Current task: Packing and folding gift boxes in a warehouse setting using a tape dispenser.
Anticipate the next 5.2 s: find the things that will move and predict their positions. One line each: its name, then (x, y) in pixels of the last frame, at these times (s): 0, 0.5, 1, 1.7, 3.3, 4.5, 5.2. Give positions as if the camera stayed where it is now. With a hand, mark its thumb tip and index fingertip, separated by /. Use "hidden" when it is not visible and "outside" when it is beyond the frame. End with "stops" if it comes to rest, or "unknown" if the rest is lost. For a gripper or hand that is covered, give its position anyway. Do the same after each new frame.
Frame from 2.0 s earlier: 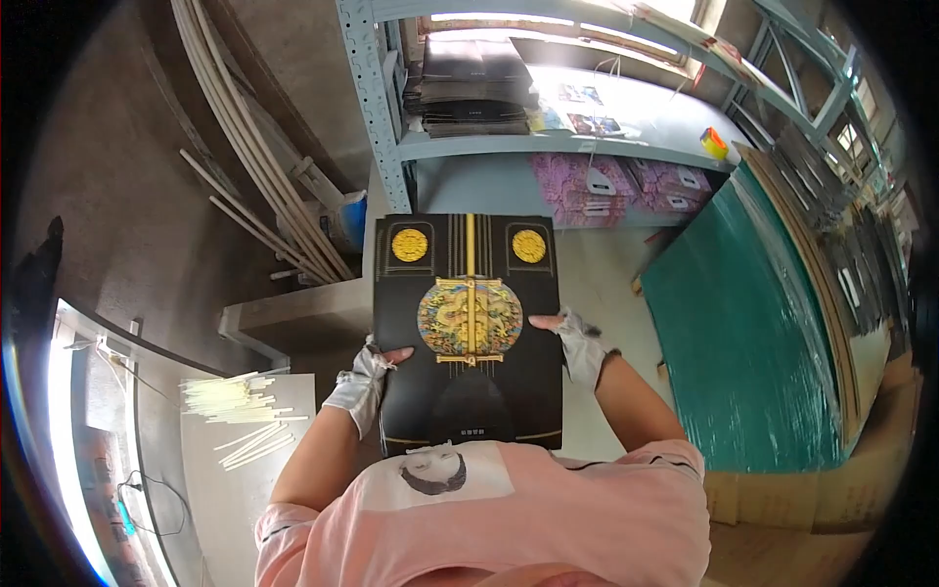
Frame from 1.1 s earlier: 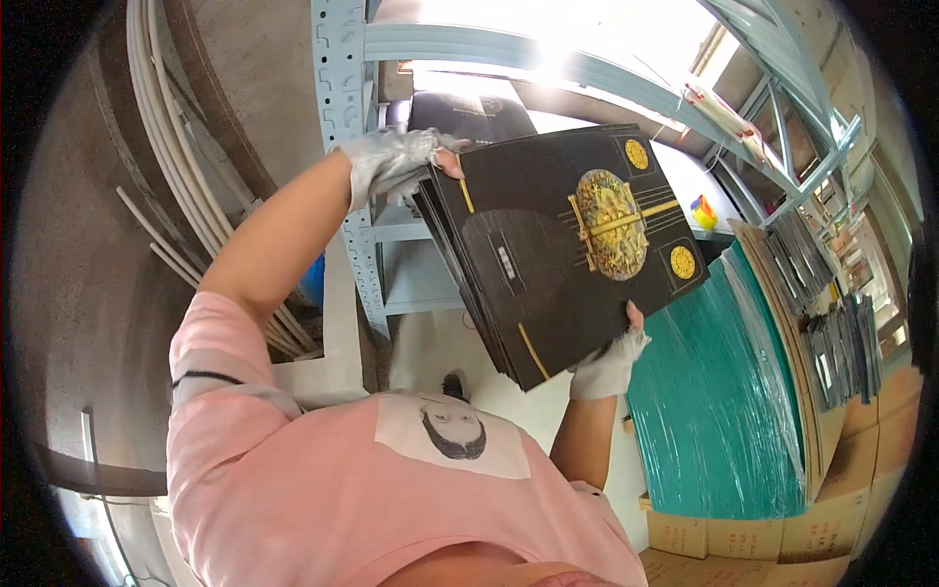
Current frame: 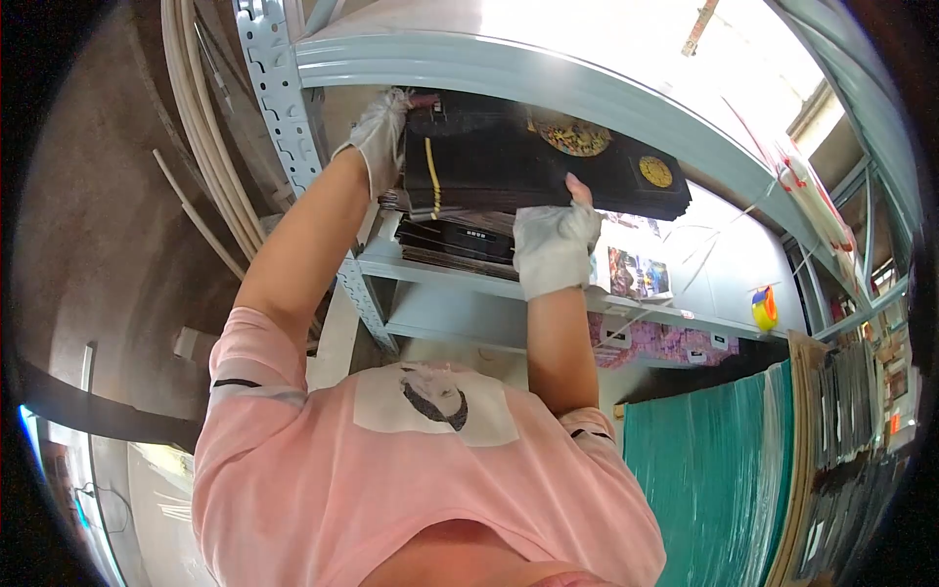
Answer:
stack of flat black and gold gift boxes: (536, 158) (495, 144) (499, 139) (490, 144) (495, 153) hidden hidden
left hand: (430, 95)/(436, 104) (413, 71)/(420, 79) (397, 57)/(404, 62) (398, 84)/(405, 84) (454, 114)/(455, 97) outside outside
right hand: (568, 181)/(560, 177) (513, 150)/(512, 153) (506, 127)/(496, 141) (622, 164)/(619, 159) (554, 135)/(551, 122) unknown

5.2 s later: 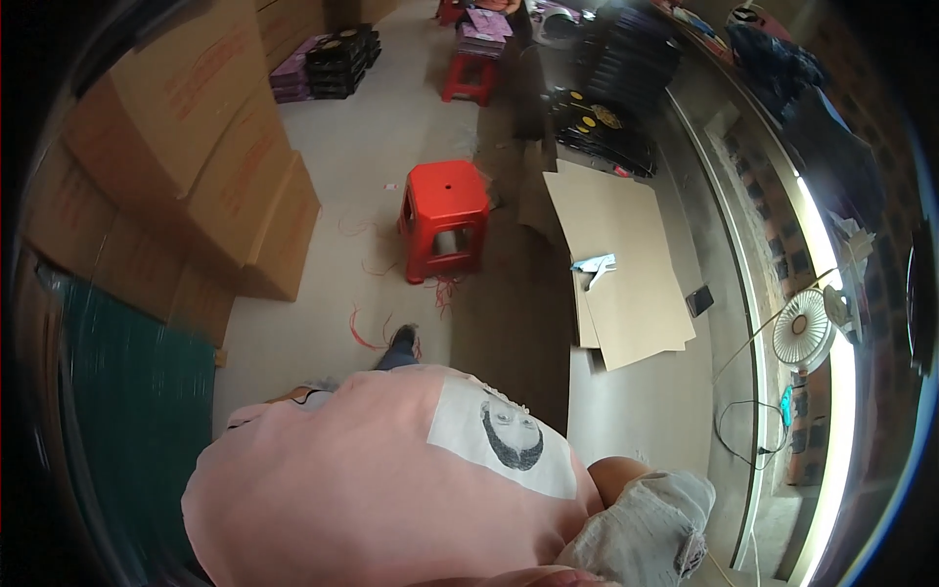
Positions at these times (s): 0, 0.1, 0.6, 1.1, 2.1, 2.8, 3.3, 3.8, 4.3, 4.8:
blue and silver stapler: (594, 269) (594, 269) (594, 269) (598, 269) (606, 275) (609, 274) (607, 286) (604, 298) (565, 307) (549, 300)
flat black and gold gift box: (602, 120) (602, 120) (602, 120) (602, 120) (602, 120) (604, 123) (621, 129) (620, 227) (612, 237) (614, 236)
left hand: (350, 381)/(347, 379) (356, 364)/(353, 364) (416, 232)/(413, 238) (444, 216)/(441, 214) (598, 167)/(611, 159) (584, 135)/(591, 120) (616, 136)/(631, 140) (571, 236)/(604, 250) (567, 268)/(606, 274) (565, 232)/(582, 253)
right hand: (620, 454)/(586, 414) (619, 399)/(585, 362) (569, 181)/(555, 183) (584, 267)/(599, 280) (592, 271)/(610, 286) (594, 269)/(612, 287) (601, 280)/(598, 292) (600, 295)/(596, 294) (556, 296)/(562, 308) (534, 288)/(539, 299)

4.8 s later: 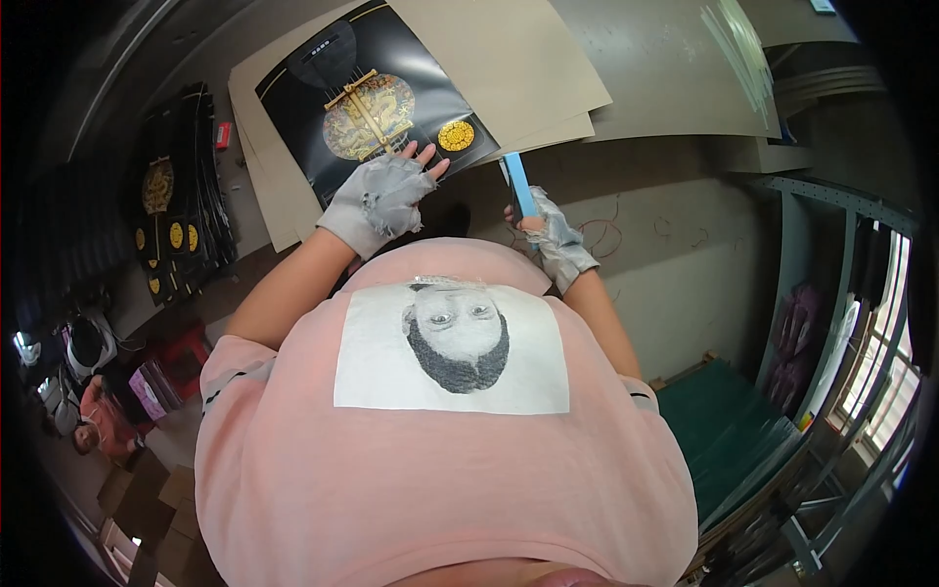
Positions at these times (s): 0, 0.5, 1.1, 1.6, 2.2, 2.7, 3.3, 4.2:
blue and silver stapler: (518, 186) (496, 177) (496, 174) (506, 149) (501, 142) (497, 145) (514, 155) (422, 157)
flat black and gold gift box: (367, 109) (369, 111) (377, 103) (389, 82) (393, 73) (392, 75) (388, 73) (375, 77)
left hand: (413, 201)/(444, 162) (409, 211)/(439, 174) (412, 199)/(444, 173) (326, 143)/(320, 135) (344, 157)/(343, 156) (344, 157)/(344, 158) (338, 155)/(339, 156) (415, 176)/(445, 170)
right hand: (516, 217)/(515, 197) (502, 209)/(498, 185) (485, 204)/(491, 194) (495, 175)/(503, 163) (492, 170)/(491, 162) (486, 171)/(494, 171) (500, 170)/(495, 169) (421, 168)/(423, 122)

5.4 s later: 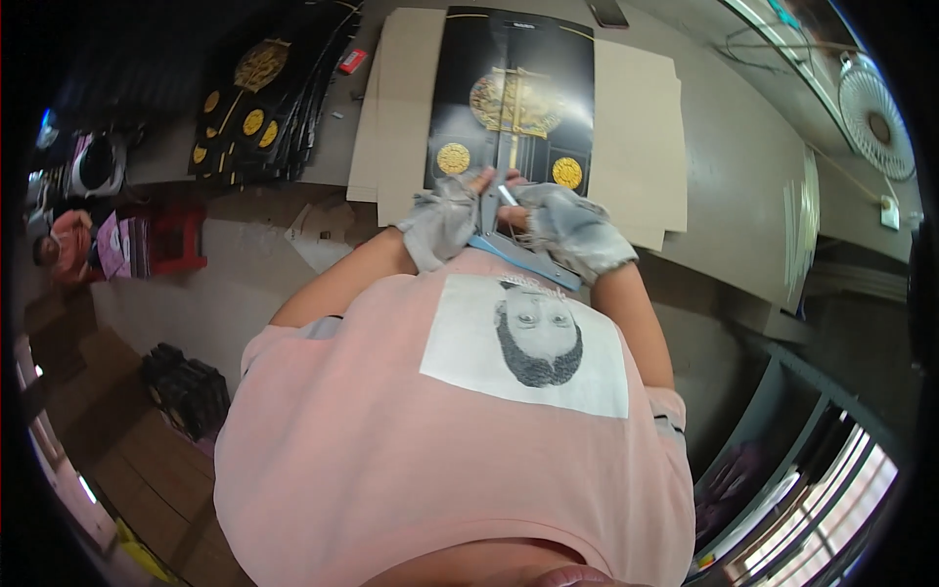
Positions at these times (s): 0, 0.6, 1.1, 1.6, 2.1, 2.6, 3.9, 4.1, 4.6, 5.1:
blue and silver stapler: (506, 242) (420, 192) (363, 202) (349, 196) (396, 185) (435, 205) (460, 220) stops
small strip of staples: (337, 114) (337, 114) (337, 114) (369, 105) (412, 94) (453, 120) (475, 122) (506, 121) (520, 132) (490, 139)
left hand: (499, 171)/(526, 183) (407, 163)/(448, 171) (342, 172)/(389, 170) (332, 168)/(376, 169) (380, 154)/(425, 158) (438, 152)/(477, 172) (464, 167)/(496, 187) (465, 167)/(498, 190) (470, 168)/(492, 194) (480, 172)/(493, 198)
right hand: (509, 213)/(515, 207) (474, 140)/(482, 147) (360, 114)/(358, 110) (350, 114)/(354, 113) (424, 82)/(419, 92) (465, 119)/(462, 115) (482, 120)/(482, 113) (516, 108)/(510, 108) (533, 124)/(519, 127) (498, 140)/(489, 137)

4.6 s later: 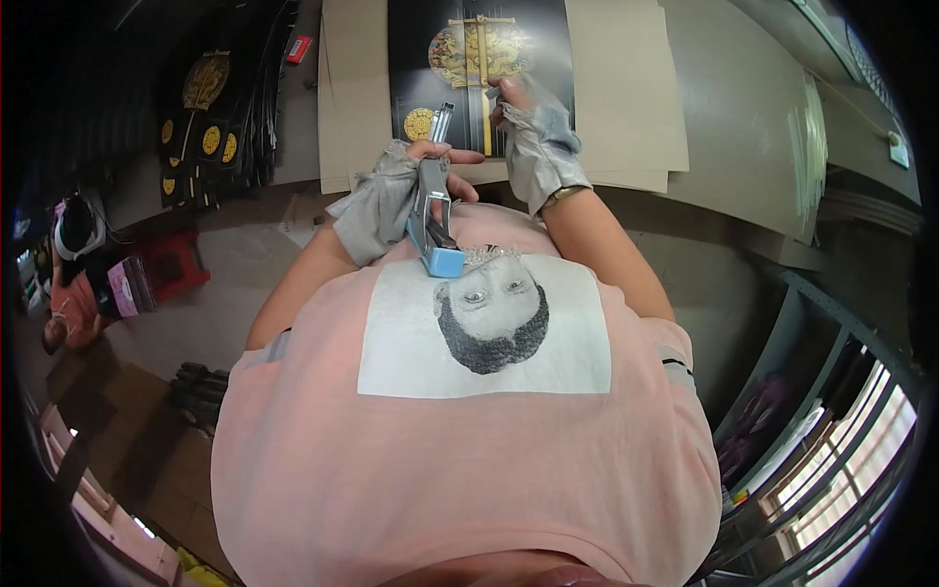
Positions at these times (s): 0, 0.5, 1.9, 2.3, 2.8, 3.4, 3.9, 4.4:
blue and silver stapler: (434, 203) (440, 201) (443, 200) (450, 207) (451, 198) (453, 195) (472, 169) (487, 169)
small strip of staples: (494, 88) (462, 103) (450, 111) (446, 115) hidden hidden hidden hidden
left hand: (444, 141)/(476, 162) (456, 143)/(477, 166) (447, 142)/(472, 167) (451, 140)/(479, 159) (450, 132)/(472, 153) (438, 120)/(469, 129) (439, 116)/(459, 113) (492, 141)/(509, 155)
right hand: (507, 77)/(492, 82) (470, 103)/(460, 101) (455, 111)/(456, 100) (444, 113)/(447, 98) (460, 117)/(459, 98) (448, 184)/(450, 155) (495, 76)/(503, 75) (495, 109)/(493, 87)

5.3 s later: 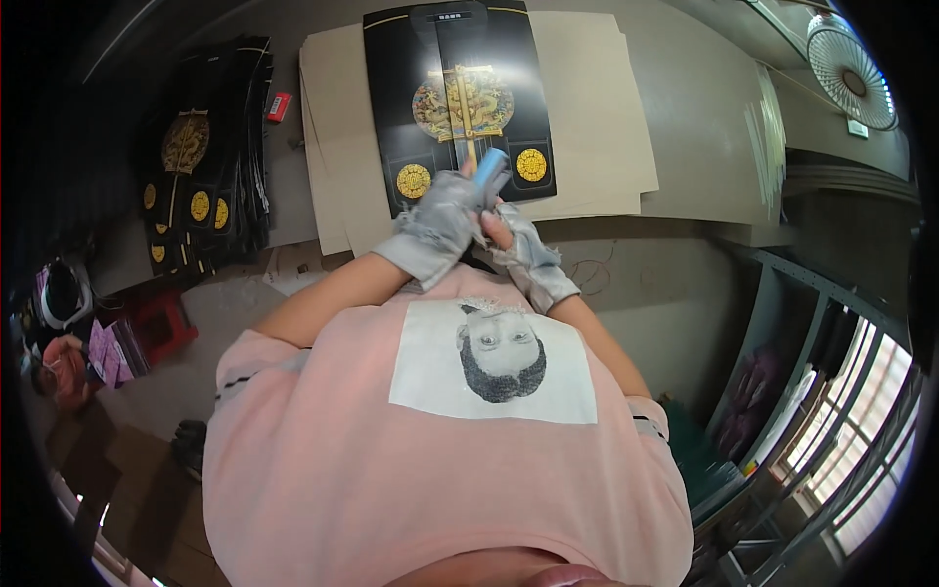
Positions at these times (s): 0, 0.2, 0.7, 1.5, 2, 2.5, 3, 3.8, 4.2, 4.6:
blue and silver stapler: (489, 179) (542, 224) (562, 257) (565, 254) (556, 260) (561, 256) (580, 248) (523, 265) (538, 270) (538, 268)
flat black and gold gift box: (462, 101) (462, 101) (463, 134) (498, 162) (502, 170) (505, 171) (508, 146) (529, 145) stops
left hand: (480, 219)/(494, 180) (523, 241)/(532, 201) (505, 240)/(518, 195) (518, 267)/(542, 241) (526, 269)/(545, 249) (534, 267)/(541, 242) (455, 245)/(424, 223) (490, 250)/(476, 233) (493, 219)/(503, 221) (497, 222)/(489, 220)
right hand: (481, 220)/(475, 202) (527, 230)/(519, 219) (550, 272)/(553, 252) (557, 282)/(556, 266) (537, 283)/(542, 272) (549, 276)/(555, 272) (564, 274)/(566, 256) (515, 292)/(522, 285) (527, 295)/(532, 279) (531, 294)/(534, 272)

